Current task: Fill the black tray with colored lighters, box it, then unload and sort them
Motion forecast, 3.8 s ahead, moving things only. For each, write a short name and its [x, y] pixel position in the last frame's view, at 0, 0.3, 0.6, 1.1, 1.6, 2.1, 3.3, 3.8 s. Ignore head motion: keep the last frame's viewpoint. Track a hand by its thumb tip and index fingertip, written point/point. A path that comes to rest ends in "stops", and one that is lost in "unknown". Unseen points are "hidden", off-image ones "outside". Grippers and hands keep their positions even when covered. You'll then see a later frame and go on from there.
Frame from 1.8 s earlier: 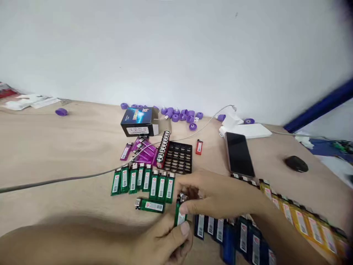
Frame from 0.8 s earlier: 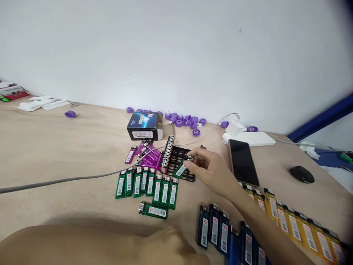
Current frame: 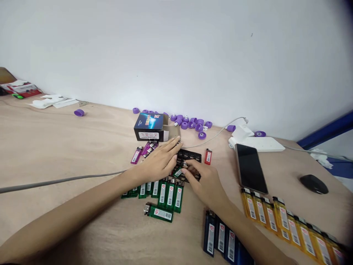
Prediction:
green lighter: [179, 197] [179, 197] [179, 197] [178, 198] [180, 203] [181, 198] [183, 166] [182, 167]
left hand: [177, 156]/[184, 143] [178, 157]/[184, 144] [181, 159]/[184, 144] [181, 162]/[183, 143] stops
right hand: [184, 168]/[181, 167] [181, 172]/[178, 171] [180, 173]/[177, 175] [179, 193]/[183, 186] [179, 210]/[182, 192] [184, 198]/[181, 188] [186, 166]/[183, 161] [187, 167]/[180, 156]

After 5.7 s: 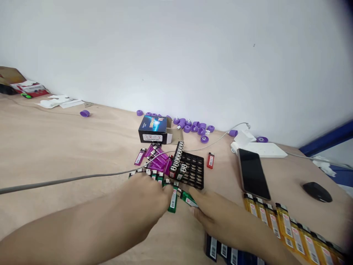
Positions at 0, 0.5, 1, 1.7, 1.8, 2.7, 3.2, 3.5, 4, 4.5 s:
green lighter: [189, 199] [185, 197] [186, 197] [189, 203] [192, 207] [219, 219] [200, 204] [193, 199] [198, 217] [196, 215]
green lighter: [174, 198] [174, 198] [175, 202] [177, 204] [182, 207] [221, 218] [198, 210] [187, 207] stops
green lighter: [167, 184] [165, 201] [168, 201] [172, 202] [175, 206] [180, 200] [182, 196] [180, 198] [180, 215] [181, 215]
left hand: [168, 198]/[170, 204] [160, 210]/[166, 193] [173, 210]/[169, 193] [173, 216]/[174, 191] [178, 220]/[177, 191] [227, 259]/[201, 175] [196, 202]/[213, 206] [198, 205]/[197, 201] [204, 212]/[197, 207] [204, 209]/[195, 209]
right hand: [194, 208]/[182, 199] [187, 203]/[180, 193] [186, 199]/[181, 196] [189, 204]/[178, 196] [187, 213]/[173, 197] [208, 213]/[208, 210] [183, 208]/[181, 181] [192, 206]/[183, 184] [195, 194]/[186, 198] [192, 192]/[189, 199]

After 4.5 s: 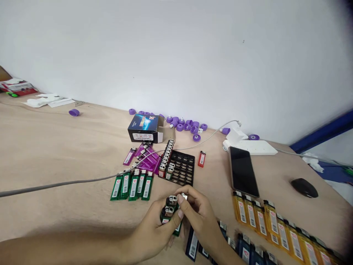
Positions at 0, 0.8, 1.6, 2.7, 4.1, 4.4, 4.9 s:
green lighter: [180, 216] [191, 198] [186, 202] hidden hidden [189, 168] [187, 158]
green lighter: [172, 205] [177, 211] [178, 203] [178, 161] [174, 164] stops
green lighter: [167, 216] [165, 218] [167, 214] [165, 195] [163, 195] [163, 201] [164, 193]
left hand: [188, 209]/[182, 209] [181, 234]/[189, 233] [193, 223]/[183, 226] [169, 194]/[170, 164] [169, 189]/[170, 165] [171, 198]/[177, 196] [170, 190]/[171, 165]
right hand: [177, 192]/[175, 199] [178, 189]/[178, 191] [177, 192]/[172, 195] [178, 155]/[174, 156] [179, 159]/[170, 161] [189, 152]/[184, 147] [185, 154]/[183, 153]

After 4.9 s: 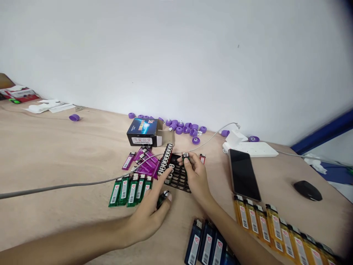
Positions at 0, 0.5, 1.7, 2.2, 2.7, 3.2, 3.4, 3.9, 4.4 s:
green lighter: [186, 162] [178, 163] [172, 165] stops
green lighter: [163, 199] [163, 201] [164, 207] [159, 206] [179, 175] [179, 161] [178, 162] [175, 161] [173, 161]
left hand: [169, 195]/[170, 169] [170, 196]/[170, 169] [179, 201]/[175, 216] [165, 213]/[169, 209] [175, 210]/[177, 216] [186, 222]/[178, 231] [182, 225]/[178, 232] [179, 228]/[177, 236] [149, 223]/[162, 210]
right hand: [183, 157]/[181, 156] [177, 162]/[178, 158] [178, 169]/[169, 155] [175, 182]/[171, 182] [188, 175]/[186, 172] [182, 159]/[182, 156] [179, 161]/[179, 156] [177, 162]/[174, 154] [180, 164]/[172, 153]

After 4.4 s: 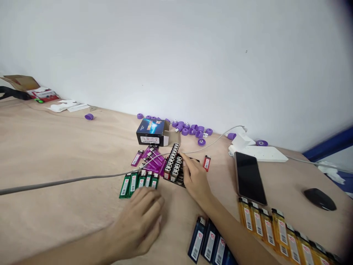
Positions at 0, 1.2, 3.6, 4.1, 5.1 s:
green lighter: [125, 186] [117, 191] [186, 229] [205, 213] [192, 214]
green lighter: [133, 183] [124, 187] [144, 215] [179, 206] [174, 207]
left hand: [156, 215]/[168, 203] [133, 199]/[140, 171] [155, 216]/[156, 214] [184, 189]/[185, 206] [189, 242]/[195, 212]
right hand: [185, 163]/[178, 153] [184, 163]/[179, 159] [170, 198]/[176, 204] [193, 183]/[192, 192] [176, 201]/[175, 191]

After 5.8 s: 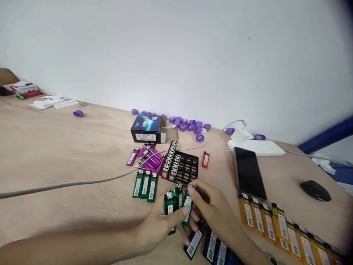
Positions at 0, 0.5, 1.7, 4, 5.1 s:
green lighter: [187, 207] [203, 163] [178, 155] stops
green lighter: [170, 212] [172, 218] [169, 221] [161, 207] [171, 198]
left hand: [193, 208]/[189, 194] [201, 233]/[183, 226] [190, 207]/[187, 208] [177, 199]/[175, 186] [184, 194]/[187, 203]
right hand: [185, 185]/[188, 200] [208, 152]/[209, 161] [182, 154]/[176, 152] [186, 153]/[180, 157] [196, 178]/[199, 182]

